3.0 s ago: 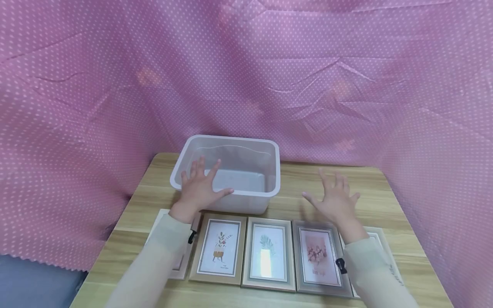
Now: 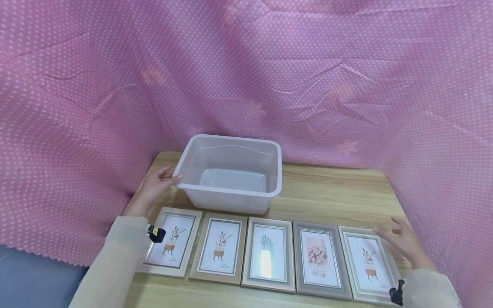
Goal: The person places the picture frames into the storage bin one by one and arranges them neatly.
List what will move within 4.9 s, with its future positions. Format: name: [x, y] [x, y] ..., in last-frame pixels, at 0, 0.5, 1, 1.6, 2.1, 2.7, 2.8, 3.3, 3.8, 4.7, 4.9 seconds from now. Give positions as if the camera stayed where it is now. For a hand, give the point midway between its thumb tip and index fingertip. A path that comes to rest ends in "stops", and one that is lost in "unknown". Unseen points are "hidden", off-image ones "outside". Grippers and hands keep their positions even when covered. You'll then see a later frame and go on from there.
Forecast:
cream picture frame with potted plant print: [369, 264] [369, 264] [369, 264] [369, 264] [369, 264] [368, 264] [369, 263] [372, 262] [377, 261] [383, 250] [384, 242]
right hand: [383, 222] [385, 233] [381, 238] [377, 240] [379, 242] [382, 242] [383, 242] [387, 238] [394, 230] [404, 219] [408, 214]

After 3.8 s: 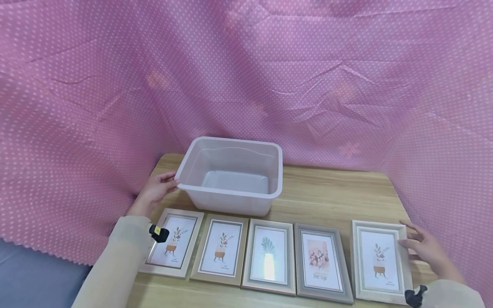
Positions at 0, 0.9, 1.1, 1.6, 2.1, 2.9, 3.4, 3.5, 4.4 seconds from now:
cream picture frame with potted plant print: [380, 260] [385, 249] [386, 240] [380, 215] [366, 192] [338, 165] [326, 154] [323, 150] [291, 146]
right hand: [397, 229] [406, 218] [410, 213] [412, 198] [400, 184] [371, 161] [354, 150] [351, 148] [314, 143]

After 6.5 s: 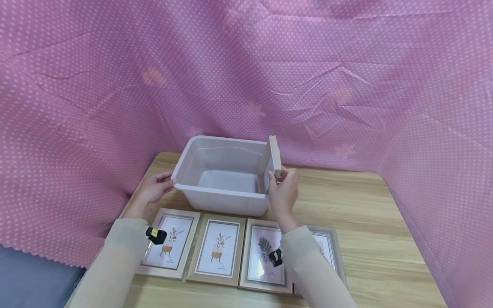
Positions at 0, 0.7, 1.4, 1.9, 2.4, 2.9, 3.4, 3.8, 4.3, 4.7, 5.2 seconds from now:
right hand: [273, 170] [270, 176] [269, 179] [269, 183] [269, 181] [275, 178] [285, 183] [292, 193] [304, 207] [316, 215] [324, 221]

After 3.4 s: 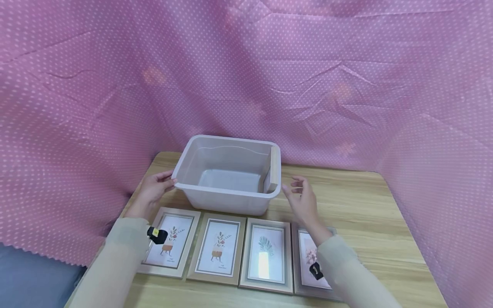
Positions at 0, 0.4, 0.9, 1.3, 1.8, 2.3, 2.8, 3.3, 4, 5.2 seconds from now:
gray picture frame with pink flower print: [317, 260] [317, 260] [317, 260] [317, 260] [317, 260] [317, 260] [316, 260] [317, 259] [318, 256] [327, 246]
right hand: [285, 182] [292, 191] [304, 205] [316, 213] [324, 219] [328, 228] [327, 232] [329, 233] [331, 228] [346, 214]

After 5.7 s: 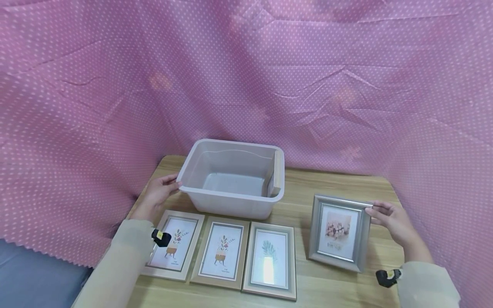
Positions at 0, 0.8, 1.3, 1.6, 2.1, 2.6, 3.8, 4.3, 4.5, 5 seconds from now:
gray picture frame with pink flower print: [337, 233] [332, 188] [329, 166] [327, 153] [317, 133] [291, 131] [267, 161] [266, 165] stops
right hand: [361, 206] [361, 183] [357, 166] [355, 154] [345, 137] [314, 135] [272, 164] [267, 172] [267, 173] [265, 176]

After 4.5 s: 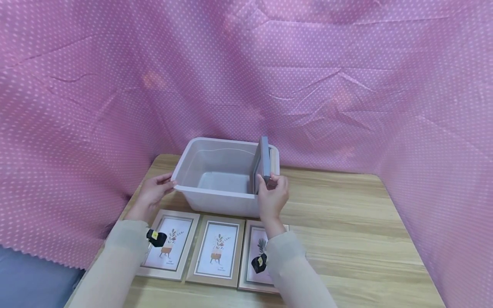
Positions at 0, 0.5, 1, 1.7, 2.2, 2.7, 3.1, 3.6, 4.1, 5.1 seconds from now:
right hand: [261, 176] [259, 179] [258, 183] [258, 186] [260, 185] [262, 184] [265, 181] [272, 187] [278, 203] [282, 229]

